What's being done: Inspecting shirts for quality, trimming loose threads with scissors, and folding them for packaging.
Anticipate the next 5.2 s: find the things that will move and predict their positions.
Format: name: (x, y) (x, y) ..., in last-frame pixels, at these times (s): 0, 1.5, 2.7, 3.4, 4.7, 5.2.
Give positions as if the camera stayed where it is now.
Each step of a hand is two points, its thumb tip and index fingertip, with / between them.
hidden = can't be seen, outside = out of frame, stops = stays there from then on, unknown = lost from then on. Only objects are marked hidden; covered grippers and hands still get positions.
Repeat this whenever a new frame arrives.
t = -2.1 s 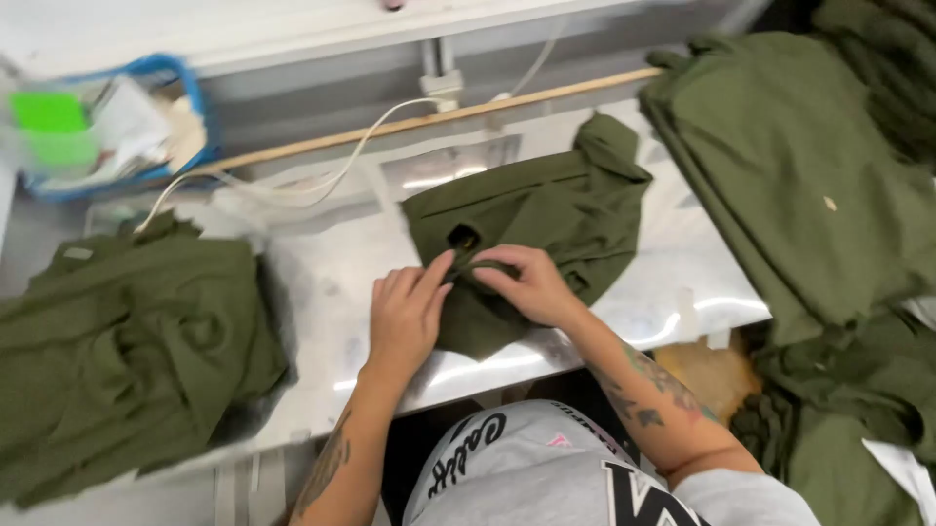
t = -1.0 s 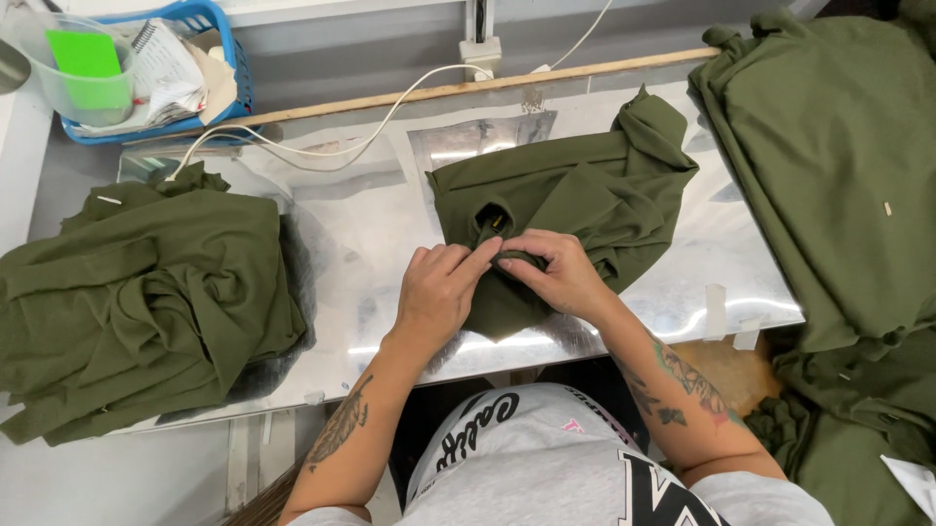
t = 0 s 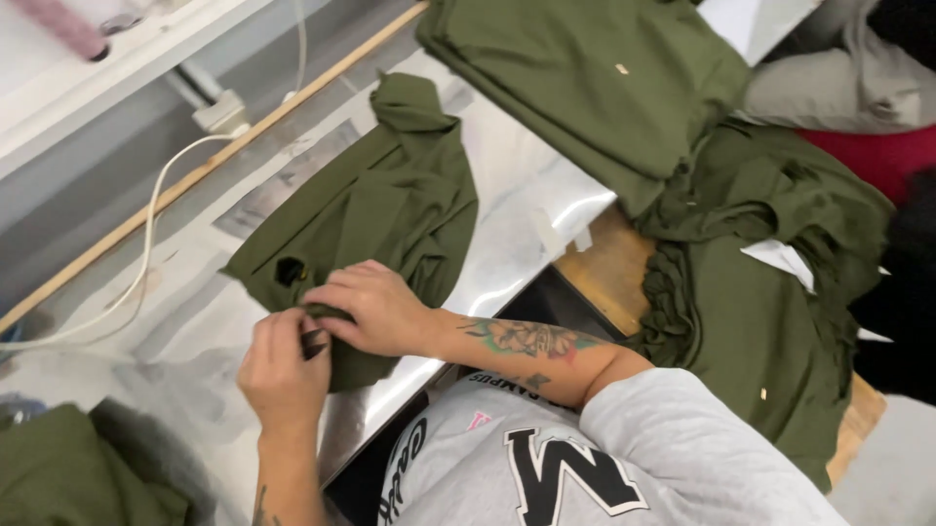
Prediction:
olive green T-shirt: (373, 226) (381, 227) (347, 243) (347, 227) stops
black and pink thread snips: (312, 342) (299, 303) (258, 377) (317, 326) (306, 339) (313, 326)
stack of olive green shirts: (746, 351) (667, 323) (655, 300) stops
left hand: (301, 317)/(303, 316) (303, 290)/(309, 285) (282, 350)/(282, 347) (325, 310)/(321, 301) (317, 338)/(301, 322) (320, 327)/(311, 314)
right hand: (317, 319)/(307, 298) (707, 337)/(730, 341) (329, 343)/(330, 256) (338, 303)/(332, 295) (319, 304)/(314, 303) (324, 312)/(322, 305)

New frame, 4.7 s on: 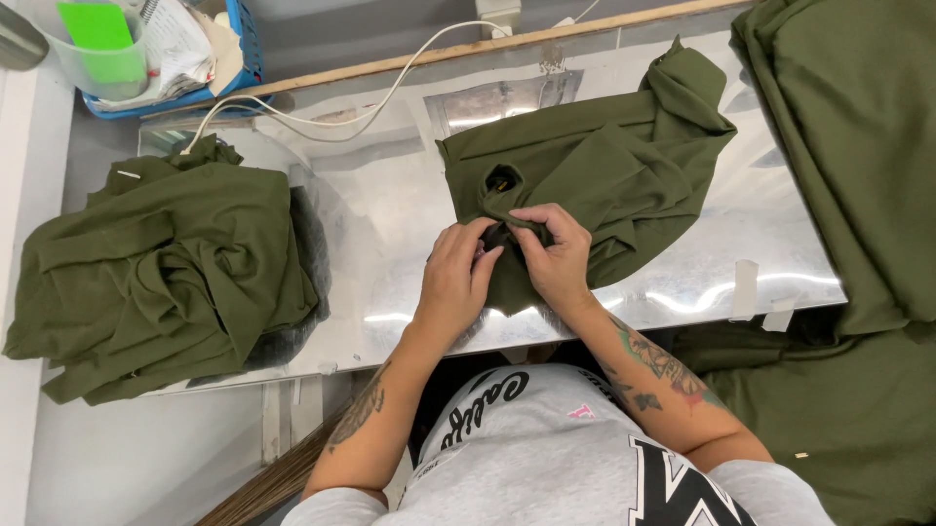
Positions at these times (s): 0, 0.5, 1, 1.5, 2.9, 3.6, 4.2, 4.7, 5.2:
black and pink thread snips: (490, 241) (498, 234) (460, 257) (475, 254) (481, 247) (481, 236) (465, 258) (476, 261) (474, 242)
left hand: (499, 246)/(495, 225) (502, 239)/(502, 223) (494, 240)/(492, 235) (486, 239)/(489, 236) (489, 252)/(485, 234) (486, 238)/(488, 226) (500, 250)/(481, 227) (486, 246)/(488, 244) (483, 245)/(480, 226)
right hand: (515, 220)/(513, 216) (512, 228)/(516, 222) (504, 229)/(505, 227) (501, 230)/(498, 231) (502, 229)/(504, 226) (499, 233)/(503, 229) (505, 233)/(505, 230) (505, 237)/(496, 237) (508, 231)/(506, 229)

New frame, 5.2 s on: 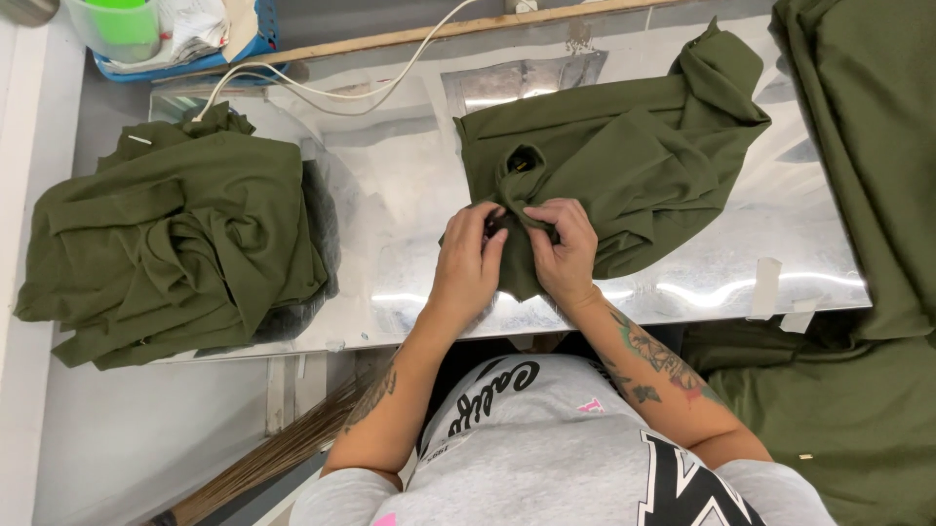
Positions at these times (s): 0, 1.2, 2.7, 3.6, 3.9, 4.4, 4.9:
black and pink thread snips: (493, 225) (488, 250) (514, 230) (492, 246) (504, 239) (486, 243) (472, 239)
left hand: (502, 228)/(500, 208) (514, 231)/(511, 224) (516, 236)/(518, 217) (511, 232)/(511, 227) (514, 227)/(516, 227) (511, 231)/(513, 227) (505, 233)/(509, 233)

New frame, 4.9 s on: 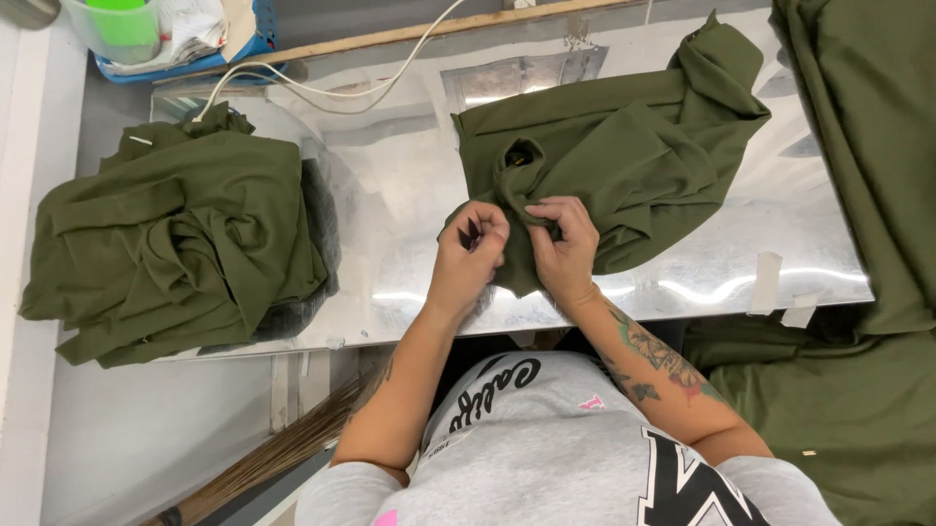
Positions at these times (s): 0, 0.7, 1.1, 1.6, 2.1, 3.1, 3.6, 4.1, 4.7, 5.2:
black and pink thread snips: (469, 237) (510, 227) (497, 219) (488, 228) (516, 250) (524, 243) (511, 235) (528, 227) (523, 229) (493, 240)
left hand: (503, 230)/(506, 230) (512, 234)/(516, 213) (505, 222)/(505, 205) (528, 223)/(522, 212) (542, 231)/(547, 224) (527, 232)/(530, 229) (512, 242)/(524, 210) (525, 233)/(535, 212) (523, 235)/(533, 212) (516, 233)/(516, 206)
right hand: (530, 212)/(530, 213) (523, 215)/(528, 215) (523, 218)/(531, 217) (550, 224)/(572, 199) (561, 223)/(588, 204) (547, 221)/(585, 214) (556, 212)/(578, 202) stops

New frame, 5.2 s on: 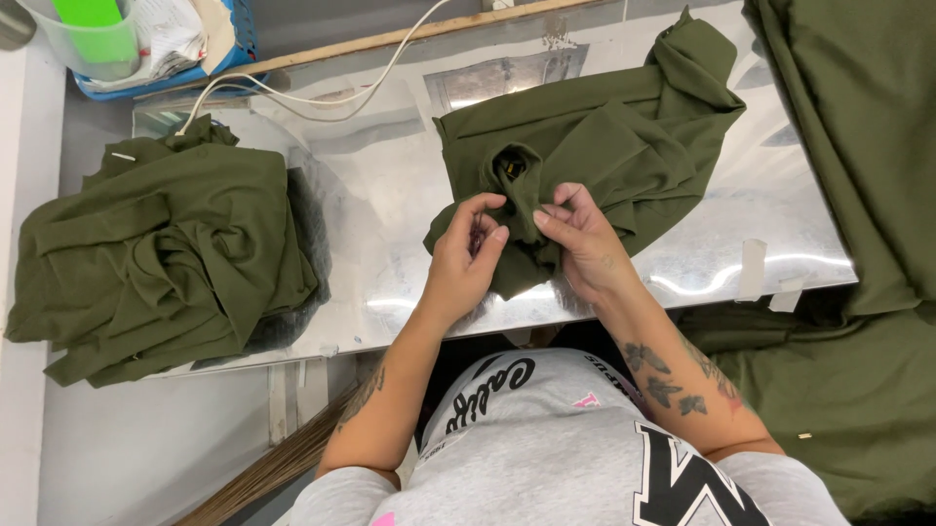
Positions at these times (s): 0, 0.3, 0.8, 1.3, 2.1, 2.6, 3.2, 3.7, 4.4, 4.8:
olive green T-shirt: (588, 153) (585, 153) (581, 161) (579, 163) (636, 115) (591, 169) (588, 163) (574, 155) (579, 156) (559, 158)
black and pink thread snips: (478, 238) (480, 235) (494, 194) (496, 184) (421, 84) (422, 162) (423, 204) (424, 200) (379, 162) (351, 202)
stack of olive green shirts: (816, 405) (816, 405) (816, 405) (816, 405) (816, 405) (816, 405) (816, 405) (836, 407) (823, 400) (829, 387)
left hand: (500, 231)/(500, 204) (514, 227)/(511, 212) (537, 190)/(528, 165) (544, 177)/(538, 163) (450, 79)/(428, 30) (501, 209)/(489, 179) (456, 210)/(449, 201) (459, 209)/(456, 188) (424, 163)/(426, 145) (394, 174)/(397, 181)
right hand: (541, 215)/(559, 202) (530, 231)/(556, 188) (575, 185)/(592, 104) (577, 155)/(575, 96) unknown

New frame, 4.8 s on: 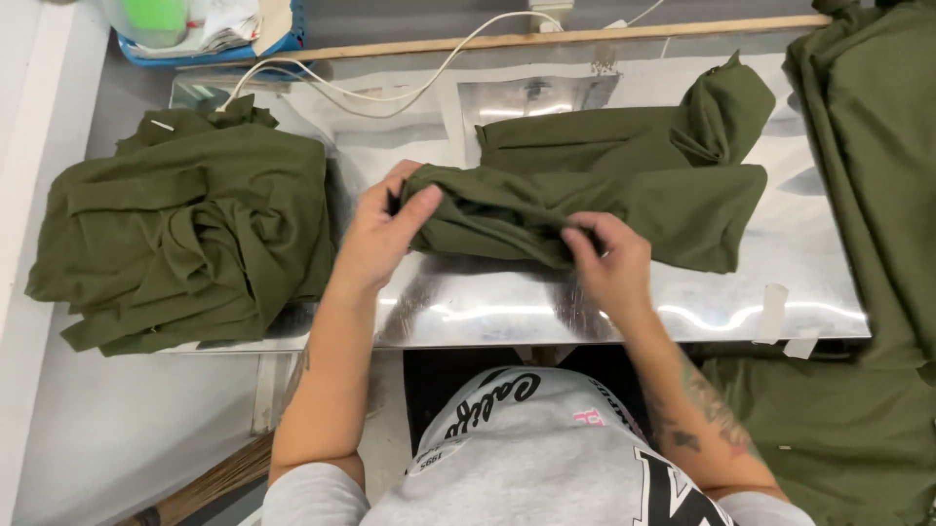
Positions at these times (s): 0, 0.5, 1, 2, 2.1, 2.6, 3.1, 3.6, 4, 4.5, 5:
olive green T-shirt: (600, 187) (598, 186) (607, 188) (634, 185) (633, 187) (626, 190) (629, 188) (630, 184) (624, 184) (602, 173) (601, 168)
black and pink thread snips: (393, 203) (405, 188) (420, 195) (472, 232) (476, 235) (495, 248) (466, 252) (449, 247) (446, 238) (339, 210) (429, 207)
left hand: (440, 182)/(440, 188) (439, 162)/(447, 191) (456, 186)/(449, 199) (529, 257)/(521, 211) (521, 246)/(523, 204) (506, 252)/(502, 244) (497, 244)/(494, 231) (465, 241)/(461, 237) (470, 225)/(461, 226) (353, 163)/(328, 164) (459, 186)/(457, 174)
right hand: (573, 233)/(573, 221) (617, 221)/(619, 188) (662, 213)/(661, 167) (551, 268)/(550, 248) (537, 292)/(541, 272) (573, 281)/(562, 270) (607, 262)/(589, 240) (596, 281)/(594, 247) (553, 296)/(574, 264) (649, 264)/(691, 246) (559, 268)/(572, 219)

